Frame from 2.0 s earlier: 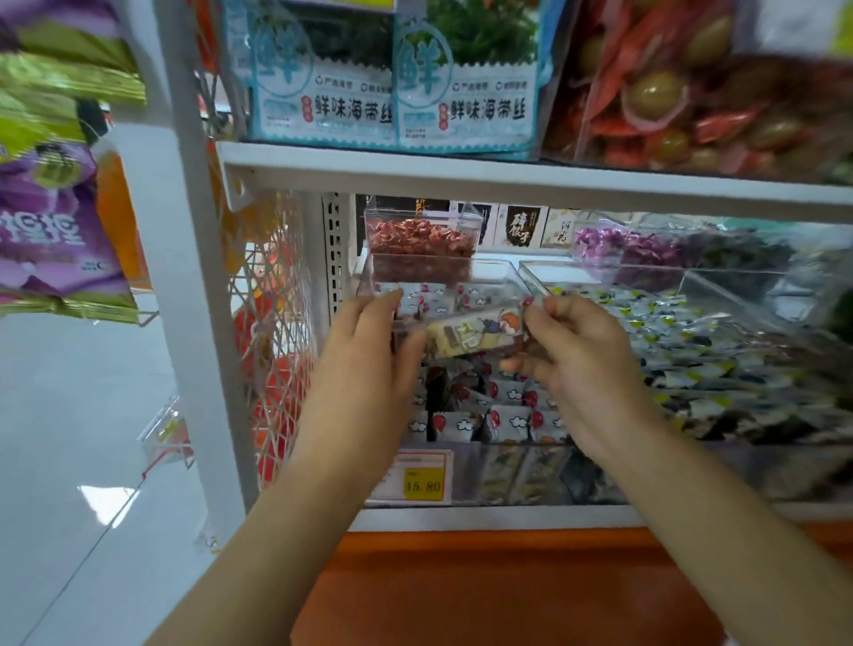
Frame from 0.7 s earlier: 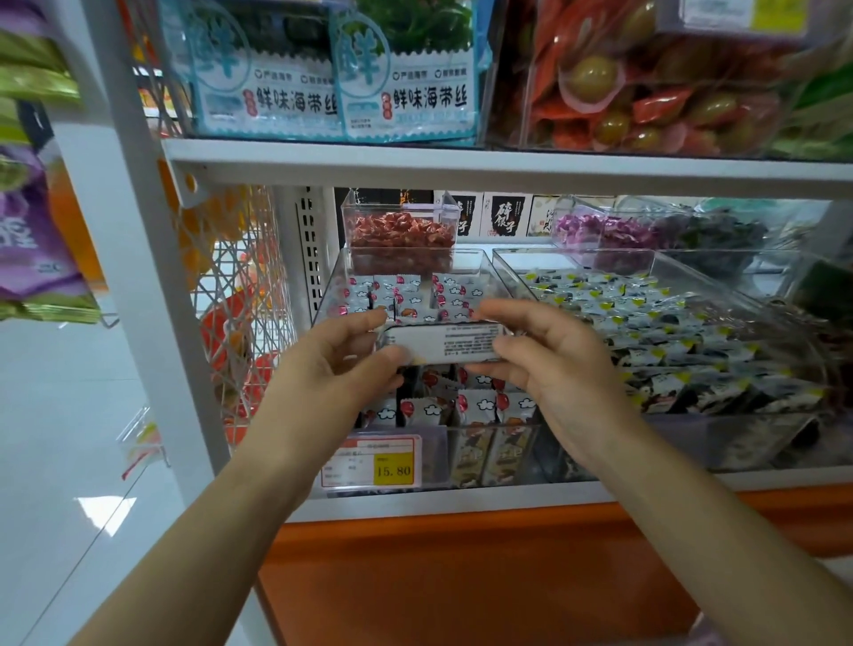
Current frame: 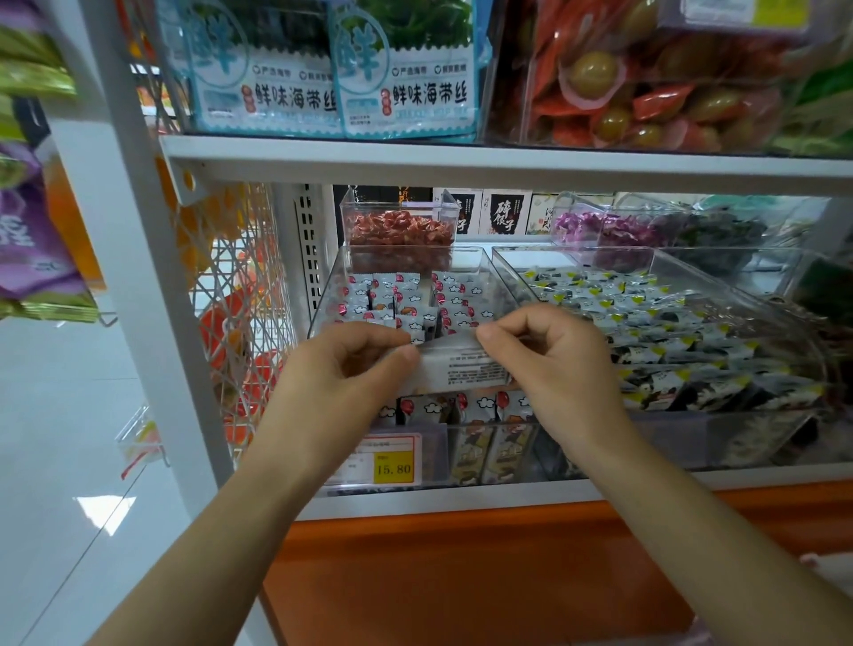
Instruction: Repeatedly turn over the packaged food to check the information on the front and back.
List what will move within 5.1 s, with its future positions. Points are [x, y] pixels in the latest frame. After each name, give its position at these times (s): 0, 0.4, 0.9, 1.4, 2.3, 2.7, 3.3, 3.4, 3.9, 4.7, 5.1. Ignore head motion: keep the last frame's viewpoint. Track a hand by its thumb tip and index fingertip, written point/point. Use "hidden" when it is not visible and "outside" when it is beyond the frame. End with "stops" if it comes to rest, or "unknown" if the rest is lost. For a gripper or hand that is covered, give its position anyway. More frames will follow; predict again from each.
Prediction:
small cartoon-printed snack packet: [450, 365] [436, 372] [413, 332] [497, 273] [455, 253] [394, 264] [379, 291] hidden hidden hidden hidden
small cartoon-printed snack packet: hidden hidden hidden hidden hidden hidden hidden hidden [386, 293] [447, 312] [439, 316]
left hand: [412, 343]/[417, 333] [390, 336]/[403, 352] [380, 334]/[366, 288] [425, 308]/[408, 312] [434, 322]/[402, 308] [431, 322]/[404, 297] [389, 319]/[359, 277] [391, 317]/[362, 275] [397, 317]/[372, 279] [400, 311]/[385, 279] [371, 302]/[377, 326]
right hand: [478, 328]/[477, 345] [467, 334]/[466, 351] [451, 356]/[451, 296] [512, 262]/[520, 259] [470, 231]/[481, 231] [389, 241]/[394, 230] [388, 280]/[373, 283] [393, 270]/[377, 275] [380, 265]/[386, 265] [505, 289]/[503, 289] [499, 324]/[490, 311]

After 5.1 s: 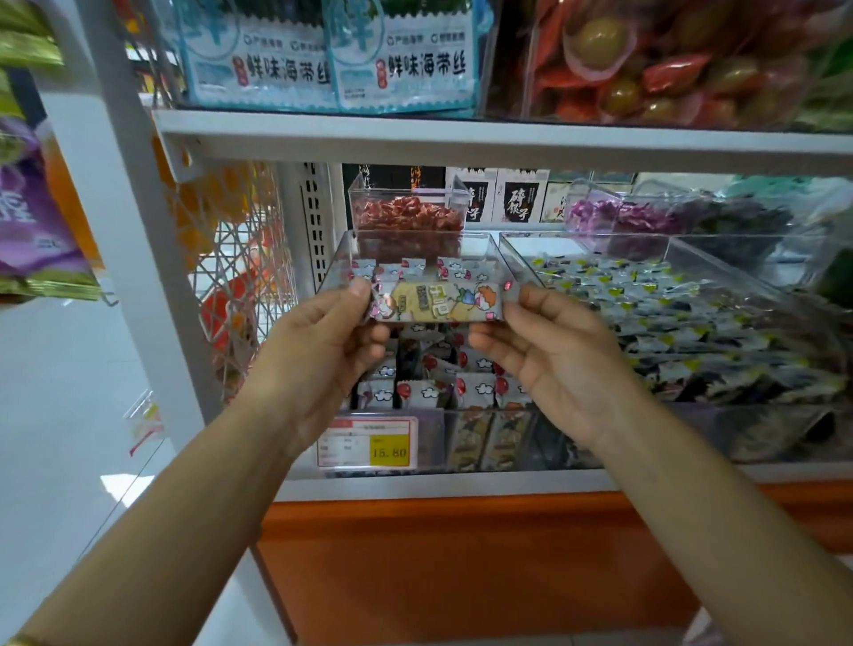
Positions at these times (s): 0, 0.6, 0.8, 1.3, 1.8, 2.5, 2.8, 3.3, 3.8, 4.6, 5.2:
small cartoon-printed snack packet: [437, 300] [448, 315] [446, 324] [452, 346] [451, 341] [443, 339] [419, 316] [472, 249] [452, 232] [389, 272] hidden
left hand: [368, 284]/[373, 308] [386, 306]/[409, 278] [399, 316]/[407, 273] [427, 321]/[407, 329] [417, 326]/[411, 326] [396, 313]/[412, 296] [367, 288]/[385, 297] [421, 277]/[402, 296] [433, 280]/[400, 282] [426, 311]/[402, 279] [403, 347]/[397, 302]
right hand: [499, 309]/[490, 295] [490, 316]/[485, 287] [485, 310]/[475, 294] [478, 305]/[476, 326] [482, 304]/[475, 328] [487, 324]/[472, 329] [440, 338]/[441, 282] [490, 227]/[507, 208] [462, 216]/[473, 215] [390, 257]/[380, 257] [436, 312]/[419, 311]

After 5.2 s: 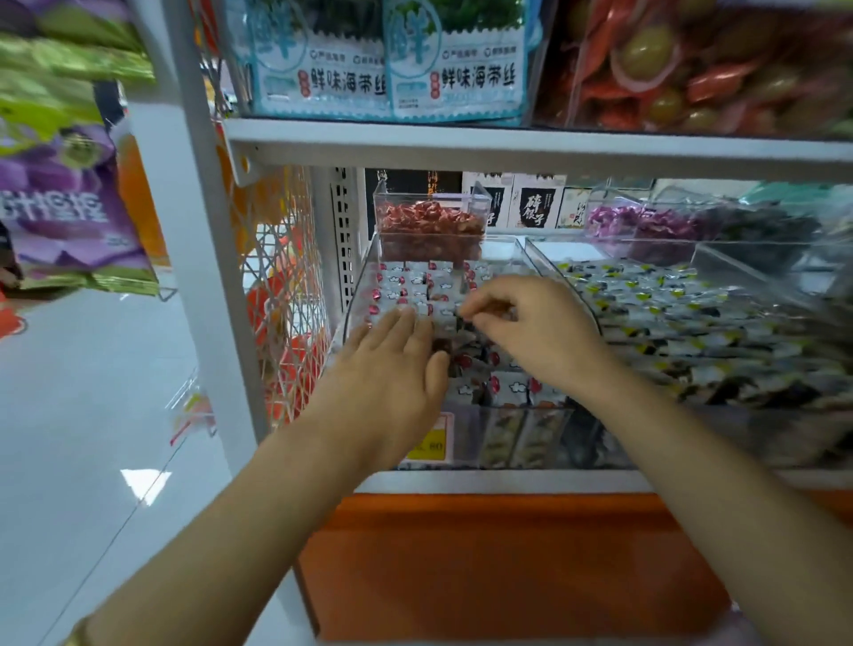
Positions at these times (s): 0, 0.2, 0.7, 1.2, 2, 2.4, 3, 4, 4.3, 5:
small cartoon-printed snack packet: hidden hidden [479, 351] [484, 318] [488, 320] [501, 340] [490, 367] [536, 314] [511, 335] [469, 353]
left hand: [442, 345]/[432, 301] [440, 376]/[427, 321] [446, 358]/[425, 307] [422, 307]/[446, 325] [434, 323]/[446, 290] [454, 340]/[459, 298] [457, 334]/[443, 369] [450, 381]/[455, 372] [442, 333]/[440, 337] [445, 342]/[452, 339]
right hand: [471, 312]/[454, 311] [446, 363]/[446, 361] [510, 305]/[510, 312] [550, 299]/[545, 315] [537, 323]/[546, 318] [534, 318]/[528, 314] [518, 325]/[518, 343] [567, 294]/[572, 284] [531, 311]/[541, 291] [493, 330]/[461, 332]

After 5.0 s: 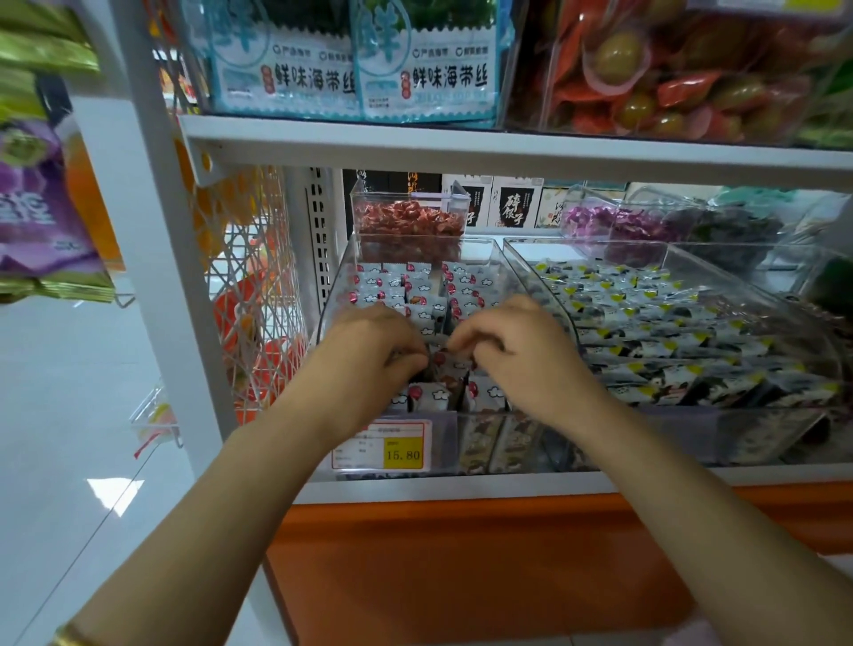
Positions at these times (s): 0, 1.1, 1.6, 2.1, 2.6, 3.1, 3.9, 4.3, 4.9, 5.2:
small cartoon-printed snack packet: hidden [485, 319] [458, 311] [472, 318] [484, 343] [454, 336] [466, 331] [439, 341] hidden hidden
left hand: [422, 348]/[429, 344] [424, 316]/[428, 291] [395, 290]/[389, 328] [408, 297]/[438, 293] [450, 335]/[461, 301] [411, 305]/[423, 329] [422, 379]/[420, 382] [417, 389]/[412, 387] [423, 369]/[413, 356] [402, 348]/[410, 336]
right hand: [470, 335]/[439, 337] [543, 284]/[534, 295] [534, 325]/[514, 308] [527, 312]/[526, 316] [516, 316]/[515, 323] [488, 329]/[485, 298] [451, 312]/[473, 296] [410, 347]/[426, 329] [460, 318]/[436, 316] [431, 341]/[437, 329]

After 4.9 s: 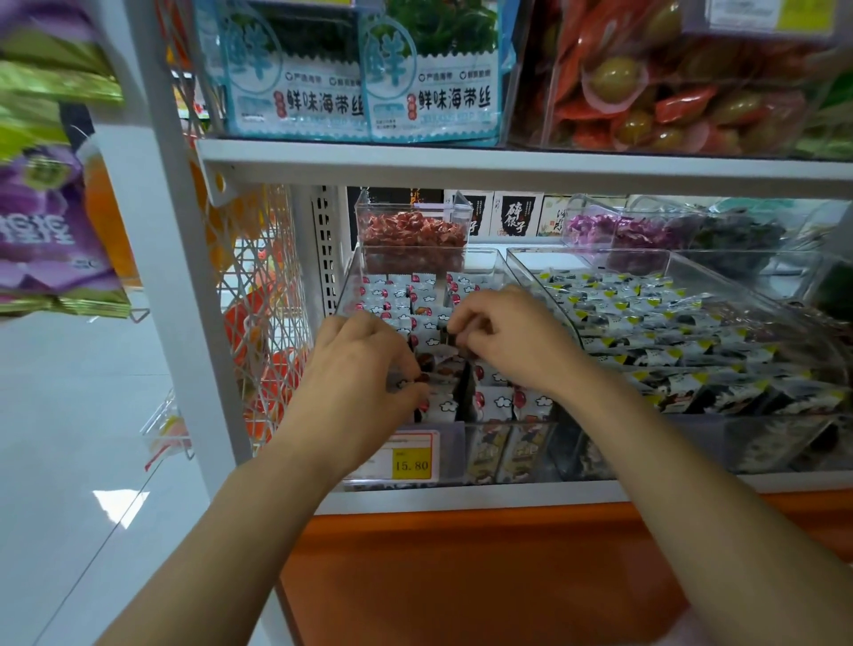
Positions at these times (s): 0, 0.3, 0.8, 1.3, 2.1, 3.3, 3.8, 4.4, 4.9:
small cartoon-printed snack packet: hidden [438, 363] [464, 333] [449, 331] [472, 324] [488, 354] [479, 350] [477, 317] [430, 359]
left hand: [430, 379]/[420, 367] [409, 359]/[416, 347] [396, 330]/[405, 294] [390, 312]/[400, 302] [398, 323]/[414, 332] [455, 345]/[447, 323] [434, 331]/[446, 322] [438, 372]/[427, 318] [430, 382]/[408, 334]
right hand: [466, 329]/[442, 327] [437, 352]/[442, 339] [489, 279]/[490, 286] [510, 314]/[501, 298] [551, 293]/[528, 314] [517, 313]/[521, 345] [509, 313]/[507, 341] [477, 303]/[490, 275] [431, 353]/[411, 353]

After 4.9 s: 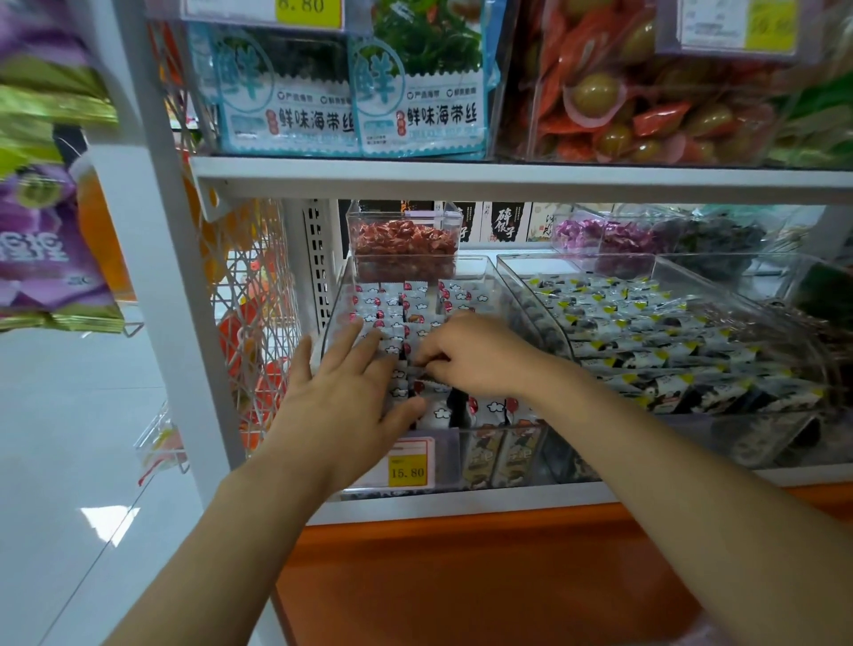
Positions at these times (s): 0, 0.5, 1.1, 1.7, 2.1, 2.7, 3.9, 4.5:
small cartoon-printed snack packet: hidden hidden [427, 320] [465, 335] [454, 328] [469, 352] [474, 362] [515, 304]
left hand: [425, 389]/[401, 342] [420, 384]/[393, 335] [399, 352]/[389, 304] [403, 331]/[421, 342] [377, 321]/[392, 347] [422, 347]/[428, 315] [449, 356]/[448, 334] [437, 332]/[441, 307]
right hand: [425, 360]/[405, 360] [446, 330]/[424, 330] [433, 283]/[437, 289] [523, 324]/[513, 323] [524, 327]/[510, 325] [502, 340]/[491, 316] [499, 329]/[491, 338] [532, 299]/[545, 282]

